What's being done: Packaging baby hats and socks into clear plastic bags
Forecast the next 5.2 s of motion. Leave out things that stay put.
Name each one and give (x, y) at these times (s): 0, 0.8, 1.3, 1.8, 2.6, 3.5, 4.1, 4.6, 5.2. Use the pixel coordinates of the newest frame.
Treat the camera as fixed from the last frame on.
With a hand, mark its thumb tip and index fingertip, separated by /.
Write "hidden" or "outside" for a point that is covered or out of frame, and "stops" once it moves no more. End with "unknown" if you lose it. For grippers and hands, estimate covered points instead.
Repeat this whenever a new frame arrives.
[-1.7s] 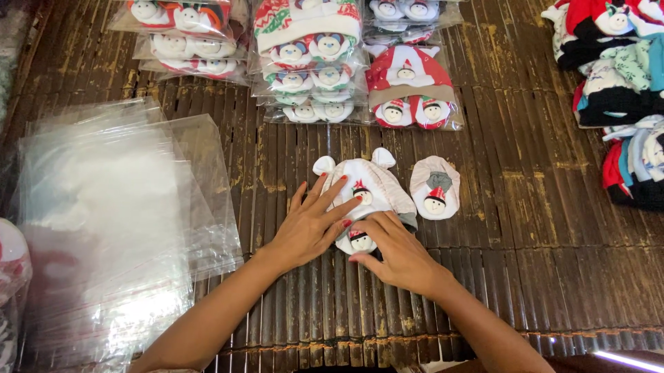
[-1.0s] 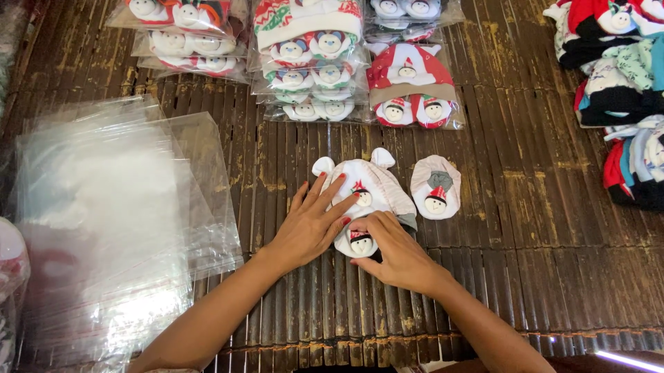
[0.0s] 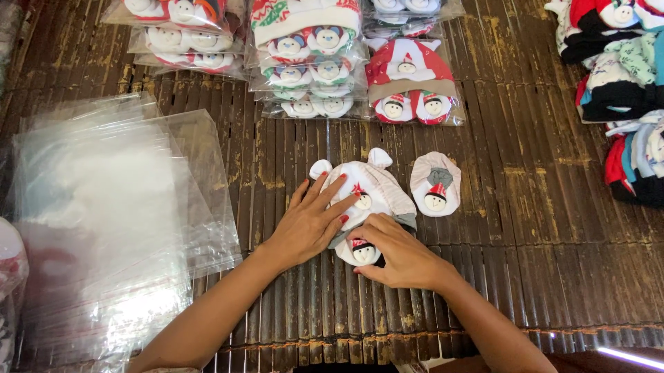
white baby sock with snowman face: (436, 184) (436, 184) (436, 184) (436, 184) (441, 176) (414, 215) (396, 242) (387, 233) (386, 235)
left hand: (343, 217)/(358, 196) (345, 235)/(358, 219) (349, 240)/(350, 235) (357, 230)/(357, 229) (386, 238)/(393, 216) (390, 210)/(396, 210) (373, 230)/(384, 222) (362, 223)/(369, 218) (364, 233)/(377, 219)
right hand: (358, 269)/(350, 240) (364, 246)/(359, 245) (376, 228)/(363, 225) (443, 186)/(438, 182) (447, 184)/(443, 175) (389, 245)/(381, 225) (409, 258)/(401, 234) (399, 220)/(395, 220) (397, 235)/(396, 230)

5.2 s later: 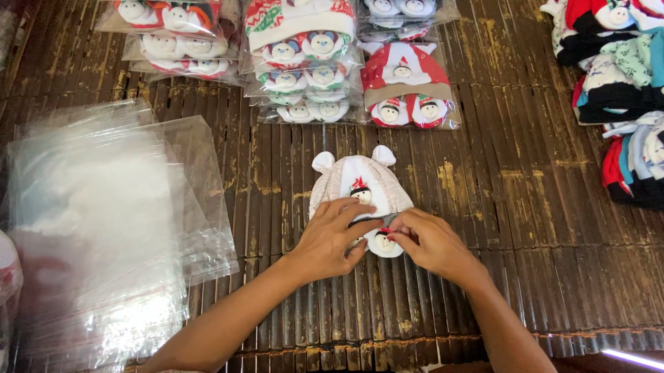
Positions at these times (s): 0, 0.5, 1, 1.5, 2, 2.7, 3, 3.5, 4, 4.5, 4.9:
left hand: (364, 239)/(378, 225) (359, 233)/(371, 225) (355, 227)/(365, 226) (357, 228)/(363, 228) (355, 229)/(361, 231) (357, 229)/(357, 226) (350, 239)/(358, 229) (350, 239)/(351, 238) (348, 240)/(349, 230) (348, 239)/(350, 233) (346, 239)/(343, 233)
right hand: (397, 240)/(396, 235) (400, 235)/(402, 234) (420, 218)/(415, 212) (416, 235)/(415, 230) (395, 234)/(397, 232) (397, 222)/(394, 215) (397, 222)/(391, 221) stops

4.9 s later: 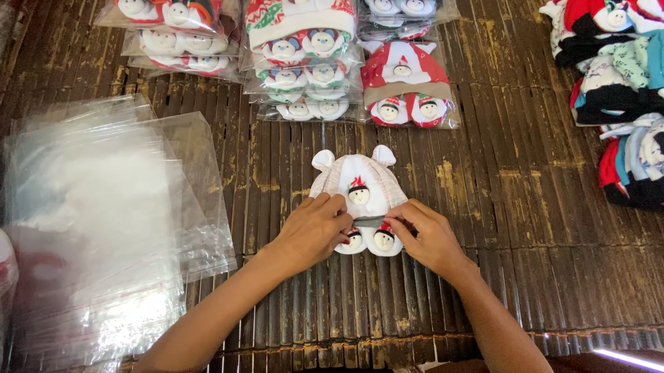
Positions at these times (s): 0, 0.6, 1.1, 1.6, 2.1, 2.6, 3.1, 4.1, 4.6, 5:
left hand: (343, 236)/(340, 230) (344, 240)/(344, 237) (341, 240)/(341, 234) (342, 239)/(341, 239) (343, 240)/(349, 234) (346, 240)/(351, 238) (346, 232)/(357, 231) (346, 232)/(353, 227) (342, 226)/(366, 208) (339, 215)/(364, 192)

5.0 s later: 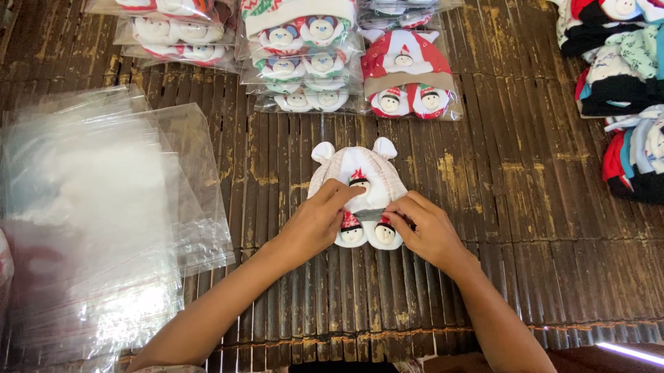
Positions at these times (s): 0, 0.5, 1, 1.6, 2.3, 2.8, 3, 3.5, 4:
beige and white baby hat with ears: (358, 183) (353, 187) (353, 189) (359, 190) (359, 190) (361, 189) (362, 189) (372, 218) (385, 279)
white baby sock with snowman face: (351, 231) (348, 239) (348, 239) (348, 239) (348, 239) (348, 239) (353, 240) (365, 278) (393, 321)
white baby sock with snowman face: (385, 232) (380, 235) (381, 238) (388, 237) (388, 237) (388, 237) (390, 237) (407, 265) (429, 303)
clear plastic bag: (172, 191) (172, 191) (139, 188) (341, 182) (370, 181) (377, 178) (379, 175) (388, 161) (359, 179)
left hand: (339, 213)/(365, 189) (243, 217)/(249, 197) (128, 217)/(127, 214) (329, 208)/(333, 203) (330, 190)/(334, 194) (359, 203)/(354, 194) (359, 204)/(354, 195) (347, 174)/(366, 167) (364, 224)/(362, 222)
right hand: (390, 216)/(388, 214) (390, 211)/(385, 210) (395, 216)/(390, 209) (403, 228)/(387, 205) (450, 174)/(398, 186) (387, 200)/(397, 188) (380, 202)/(384, 196) (389, 229)/(395, 194) (414, 280)/(403, 257)

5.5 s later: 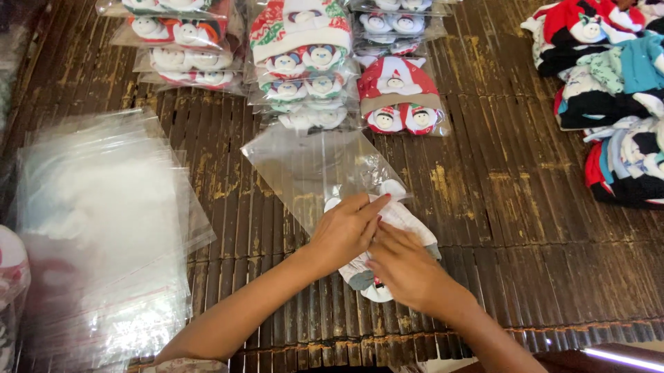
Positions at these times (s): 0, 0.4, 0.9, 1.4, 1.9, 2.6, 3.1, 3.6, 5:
beige and white baby hat with ears: (384, 236) (383, 231) (376, 215) (367, 210) (360, 206) (355, 210) (358, 198) (354, 192) (343, 192)
white baby sock with snowman face: (378, 288) (384, 283) (391, 264) (383, 259) (386, 253) (384, 256) hidden hidden (339, 238)
white baby sock with snowman face: hidden (417, 278) (417, 249) (410, 234) (414, 225) (407, 236) hidden hidden hidden
clear plastic bag: (324, 183) (323, 185) (341, 191) (336, 189) (340, 189) (338, 191) (345, 188) (351, 194) (346, 203)
left hand: (371, 218)/(385, 197) (384, 236)/(391, 202) (387, 235)/(406, 210) (376, 222)/(389, 193) (383, 230)/(408, 207) (383, 250)/(404, 223) (386, 257)/(410, 234) (378, 257)/(408, 230) (390, 275)/(420, 254)
right hand: (369, 265)/(368, 252) (415, 257)/(435, 242) (414, 227)/(415, 210) (387, 248)/(399, 218) (397, 231)/(393, 211) (398, 279)/(394, 272) (356, 243)/(355, 210) (344, 232)/(346, 200) (336, 238)/(335, 202)

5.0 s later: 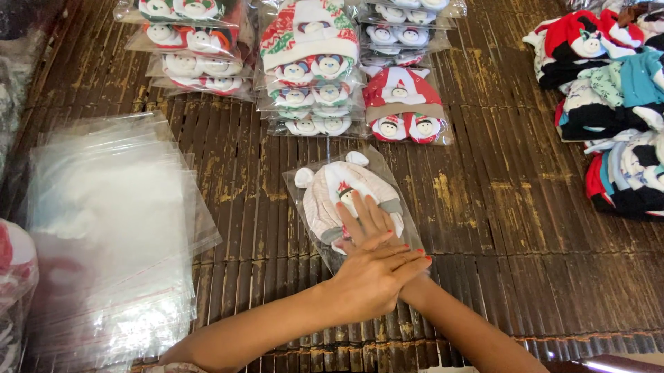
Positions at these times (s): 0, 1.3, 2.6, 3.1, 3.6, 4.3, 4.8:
beige and white baby hat with ears: (348, 197) (345, 194) (341, 181) (346, 184) (345, 179) (403, 148) (416, 83)
white baby sock with snowman face: (343, 242) (343, 237) (334, 218) (335, 224) (335, 219) (386, 194) (407, 121)
white baby sock with snowman face: hidden (377, 231) (369, 218) (370, 226) (368, 220) (424, 198) (438, 123)
clear plastic bag: (351, 207) (352, 220) (344, 191) (348, 196) (348, 191) (405, 160) (418, 96)
left hand: (394, 279)/(424, 259) (305, 245)/(303, 243) (291, 232)/(295, 235) (296, 239)/(298, 240) (298, 213)/(292, 201) (356, 182)/(357, 155) (377, 114)/(386, 106)
right hand: (339, 242)/(339, 206) (414, 225)/(409, 230) (405, 228)/(399, 225) (402, 230)/(403, 233) (402, 212)/(404, 198) (459, 193)/(457, 178) (460, 121)/(460, 103)

